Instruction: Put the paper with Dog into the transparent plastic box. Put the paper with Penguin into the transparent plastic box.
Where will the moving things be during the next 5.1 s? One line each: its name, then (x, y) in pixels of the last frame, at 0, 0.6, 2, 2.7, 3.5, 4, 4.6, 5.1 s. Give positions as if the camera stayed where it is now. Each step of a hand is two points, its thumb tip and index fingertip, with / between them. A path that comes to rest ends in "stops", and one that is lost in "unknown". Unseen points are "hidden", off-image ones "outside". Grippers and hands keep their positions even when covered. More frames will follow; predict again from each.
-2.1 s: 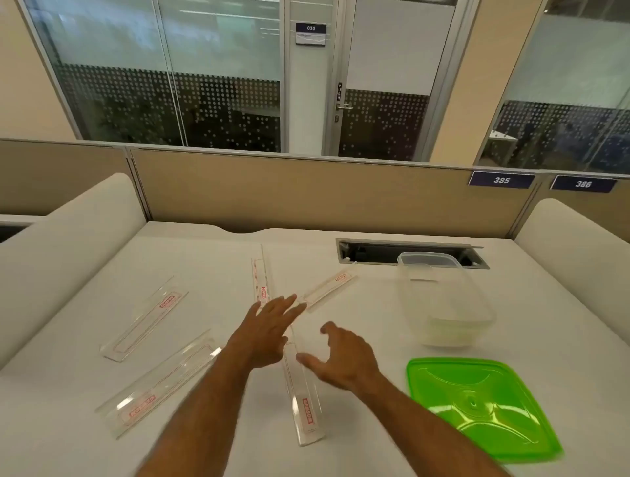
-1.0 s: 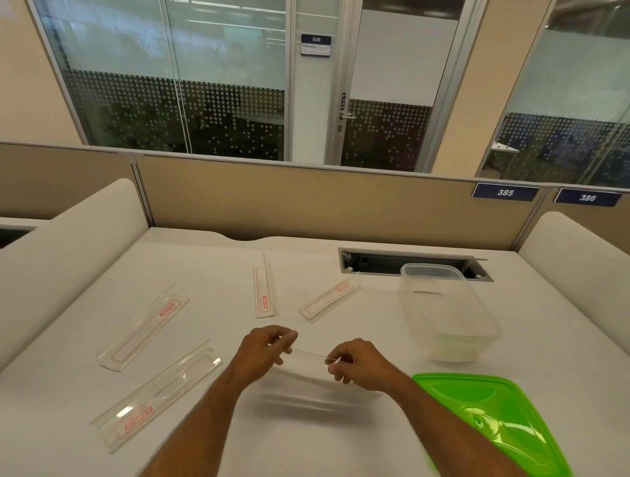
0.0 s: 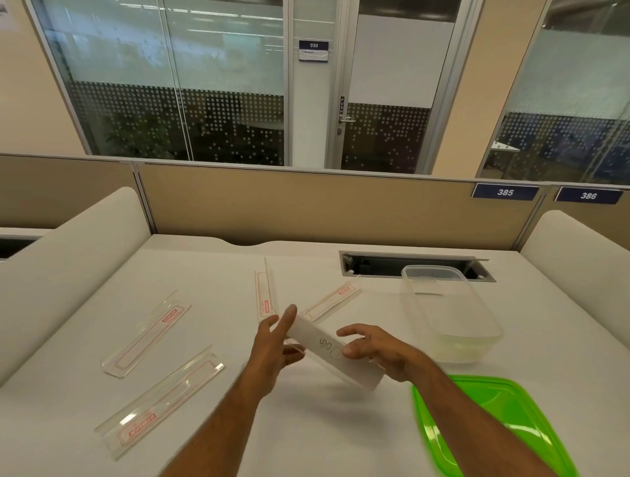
clear name holder with Dog paper: (333, 351) (349, 306) (391, 298) (441, 312) stops
clear name holder with Penguin paper: (332, 301) (332, 301) (332, 301) (332, 301) (332, 301) (332, 301) (336, 296) (337, 283)
left hand: (300, 310)/(291, 317) (336, 333)/(323, 316) (335, 336)/(299, 301) (337, 353)/(300, 315) (337, 353)/(301, 317) (329, 316)/(310, 294) (325, 298)/(324, 295) (315, 307)/(325, 297)
right hand: (340, 353)/(337, 335) (335, 325)/(342, 306) (383, 300)/(398, 283) (433, 312)/(452, 306) (434, 308)/(455, 309) (372, 277)/(371, 266) (354, 293)/(348, 281) (360, 300)/(358, 281)

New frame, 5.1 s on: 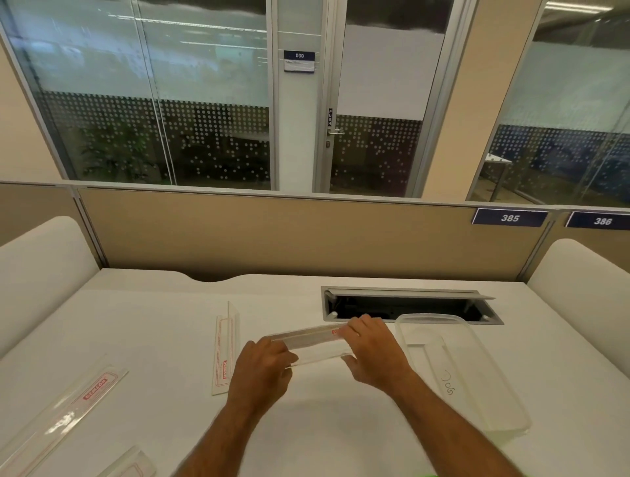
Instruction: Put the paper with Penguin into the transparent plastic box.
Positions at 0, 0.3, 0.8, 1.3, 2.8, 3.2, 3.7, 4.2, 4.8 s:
clear name holder with Penguin paper: (311, 345) (312, 351) (300, 367) (303, 369) (419, 336) (433, 367) (439, 374) (438, 376) (428, 378)
left hand: (283, 380)/(295, 368) (274, 386)/(285, 377) (262, 350)/(237, 344) (255, 377)/(250, 359) (301, 429)/(281, 372) (299, 451)/(280, 416) (304, 439)/(285, 399) (303, 439)/(284, 398) (280, 396)/(273, 374)
right hand: (341, 366)/(339, 341) (340, 376)/(338, 325) (340, 388)/(345, 353) (335, 396)/(342, 355) (388, 336)/(419, 327) (417, 365)/(443, 363) (416, 380)/(435, 381) (416, 378)/(437, 379) (354, 316)/(362, 310)

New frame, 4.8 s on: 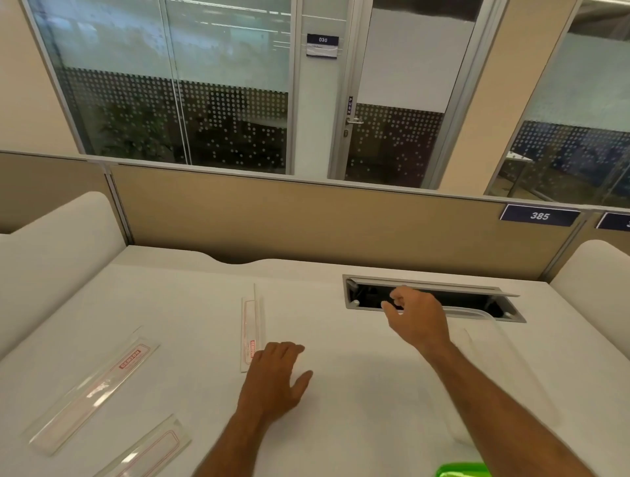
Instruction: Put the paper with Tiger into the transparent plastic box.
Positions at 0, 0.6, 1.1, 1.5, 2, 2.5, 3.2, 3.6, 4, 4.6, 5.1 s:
clear name holder with Tiger paper: (252, 330) (247, 311) (280, 329) (298, 336) (316, 344) (325, 357) (334, 363) (337, 359) (327, 370) (340, 392) (466, 330)
left hand: (310, 375)/(302, 355) (270, 331)/(256, 327) (262, 335)/(268, 334) (283, 345)/(276, 338) (269, 313)/(264, 329) (287, 344)/(274, 336) (289, 351)/(280, 328) (287, 343)/(286, 332) (279, 346)/(282, 344) (296, 349)/(294, 337) (315, 411)/(288, 362)
right hand: (384, 304)/(392, 298) (277, 328)/(261, 304) (308, 333)/(297, 317) (333, 345)/(328, 340) (357, 360)/(356, 357) (376, 362)/(379, 336) (359, 353)/(370, 338) (361, 351)/(373, 334) (351, 370)/(368, 342) (332, 414)/(333, 364) (443, 336)/(474, 321)

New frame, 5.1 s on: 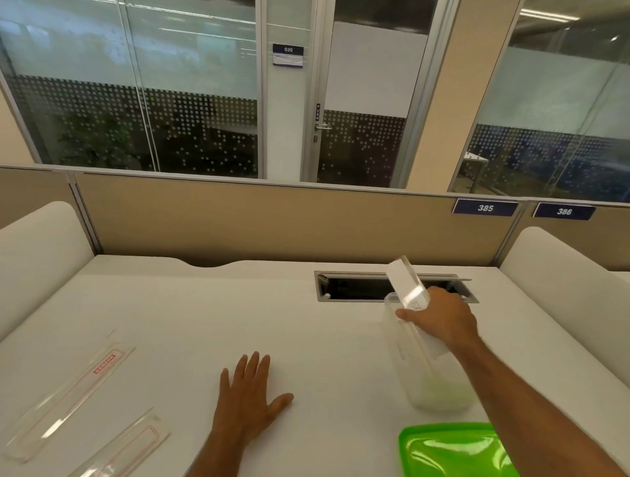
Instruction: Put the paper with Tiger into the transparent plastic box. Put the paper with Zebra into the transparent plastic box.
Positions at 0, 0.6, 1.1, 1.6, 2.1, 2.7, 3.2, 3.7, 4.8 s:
clear name holder with Tiger paper: (418, 307) (430, 340) (429, 344) stops
clear name holder with Zebra paper: (122, 448) (122, 448) (122, 448) (122, 448) (122, 448) (122, 448) (137, 444) (156, 449) (247, 384)
left hand: (289, 391)/(264, 352) (292, 394)/(268, 362) (291, 392)/(266, 357) (298, 386)/(270, 348) (292, 376)/(263, 339) (161, 426)/(131, 380) outside/(58, 466) outside (191, 414)/(192, 383)
right hand: (400, 315)/(427, 300) (422, 353)/(446, 346) (422, 354)/(445, 348) (414, 313)/(428, 309) (320, 346)/(338, 301) (193, 420)/(210, 358) (138, 454)/(129, 414) (179, 423)/(166, 424) (255, 392)/(259, 371)

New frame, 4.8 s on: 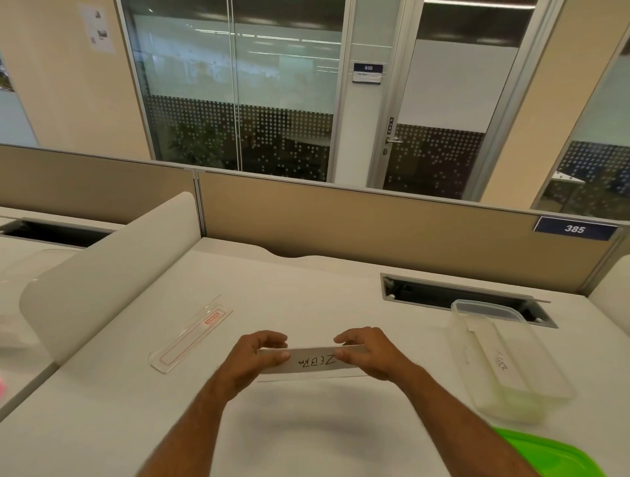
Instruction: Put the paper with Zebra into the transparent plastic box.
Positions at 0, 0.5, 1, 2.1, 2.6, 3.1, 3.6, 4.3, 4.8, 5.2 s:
clear name holder with Zebra paper: (313, 361) (316, 333) (340, 331) (354, 329) (354, 346) (383, 341) (489, 327) (492, 356) (492, 355) (478, 352)
left hand: (291, 355)/(286, 337) (338, 335)/(308, 312) (357, 356)/(338, 330) (327, 326)/(330, 322) (333, 337)/(334, 337) (350, 335)/(324, 313) (345, 382)/(318, 360) (345, 384)/(321, 355) (344, 384)/(321, 355) (341, 384)/(319, 364)
right hand: (335, 354)/(335, 341) (327, 365)/(335, 326) (356, 319)/(362, 300) (390, 337)/(391, 322) (372, 373)/(366, 338) (376, 355)/(385, 330) (469, 324)/(499, 324) (467, 358)/(488, 362) (467, 358)/(488, 359) (472, 323)/(482, 322)

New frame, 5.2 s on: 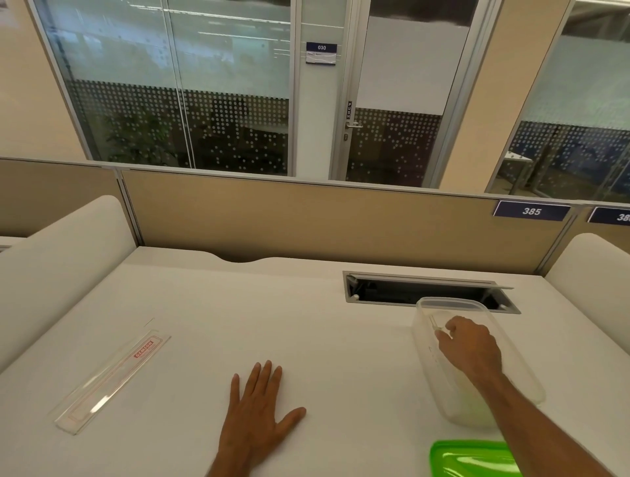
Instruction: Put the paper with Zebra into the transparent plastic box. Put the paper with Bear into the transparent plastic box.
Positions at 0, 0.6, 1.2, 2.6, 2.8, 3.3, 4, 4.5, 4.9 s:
clear name holder with Bear paper: (112, 380) (112, 380) (112, 380) (156, 364) (179, 362) (226, 367) (254, 348) (262, 350) (281, 345)
left hand: (299, 413)/(275, 388) (245, 393)/(218, 367) (120, 396)/(90, 376) (128, 365)/(134, 367) (152, 347)/(157, 356) (195, 336)/(201, 358) (260, 331)/(246, 318) (275, 358)/(263, 331) (264, 372)/(258, 347)
right hand: (438, 326)/(448, 323) (298, 338)/(309, 308) (162, 364)/(168, 328) (185, 370)/(175, 334) (206, 363)/(200, 328) (248, 361)/(246, 329) (248, 369)/(255, 335) (274, 341)/(288, 301) (311, 319)/(320, 301)

